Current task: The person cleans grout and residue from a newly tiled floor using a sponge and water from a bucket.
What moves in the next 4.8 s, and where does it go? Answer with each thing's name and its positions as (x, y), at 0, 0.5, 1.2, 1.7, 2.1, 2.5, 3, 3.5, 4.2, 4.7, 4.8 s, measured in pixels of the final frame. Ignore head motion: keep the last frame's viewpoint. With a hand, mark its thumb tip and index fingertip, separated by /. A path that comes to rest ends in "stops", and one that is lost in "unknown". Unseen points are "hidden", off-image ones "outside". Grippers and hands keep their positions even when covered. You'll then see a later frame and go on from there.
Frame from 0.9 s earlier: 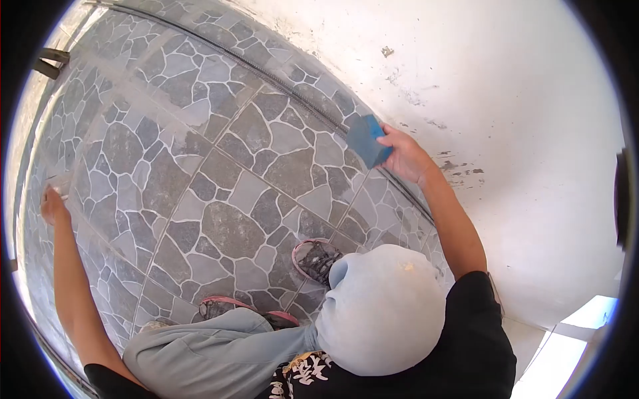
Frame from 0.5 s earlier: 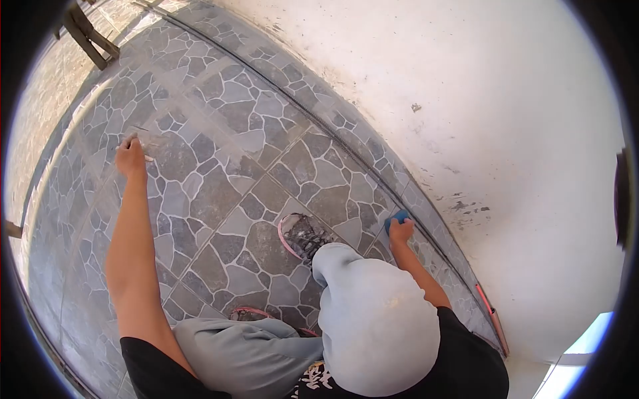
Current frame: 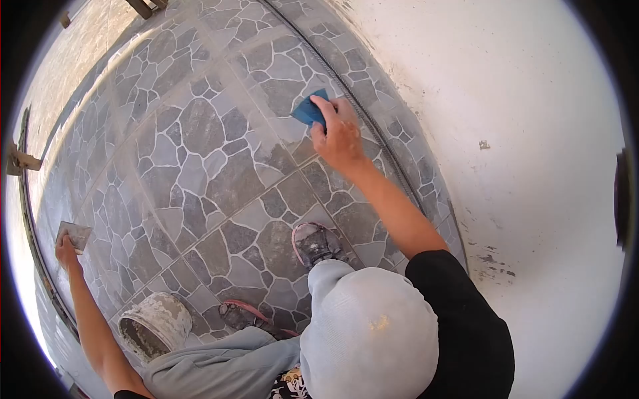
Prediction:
blue sponge: (310, 109) (330, 141) (326, 146) (276, 159) (451, 221) (406, 112) (449, 213) (397, 90) (397, 104) (389, 93) (386, 87)
flat metal grout scraper: (74, 236) (64, 257) (71, 255) (72, 245) (72, 294) (74, 203) (73, 259) (72, 211) (71, 234) (64, 232) (73, 205)
left hand: (66, 235)/(66, 228) (54, 253)/(54, 245) (63, 252)/(63, 245) (64, 243)/(66, 236) (65, 285)/(66, 280) (67, 194)/(69, 187) (68, 247)/(68, 242) (66, 202)/(67, 196) (64, 227)/(64, 221) (57, 224)/(57, 220) (66, 197)/(68, 191)
right hand: (322, 122)/(321, 99) (331, 152)/(332, 135) (328, 156)/(326, 147) (291, 162)/(282, 146) (452, 226)/(457, 219) (407, 125)/(411, 116) (448, 222)/(450, 214) (389, 95)/(388, 84) (399, 115)/(400, 101) (390, 102)/(389, 89) (389, 98)/(388, 85)

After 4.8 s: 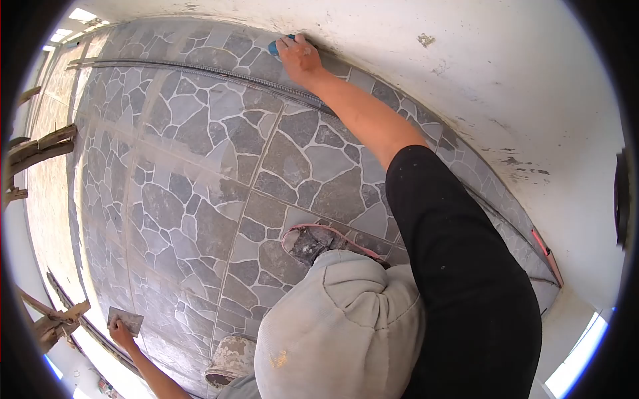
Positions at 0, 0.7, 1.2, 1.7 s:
blue sponge: (281, 46) (331, 67) (458, 143) (240, 38)
flat metal grout scraper: (126, 321) (127, 314) (144, 339) (137, 334)
left hand: (117, 321)/(116, 315) (118, 313)/(117, 307) (154, 330)/(140, 327) (128, 332)/(127, 328)
right hand: (292, 54)/(282, 41) (342, 74)/(332, 60) (459, 151)/(453, 141) (250, 40)/(245, 40)

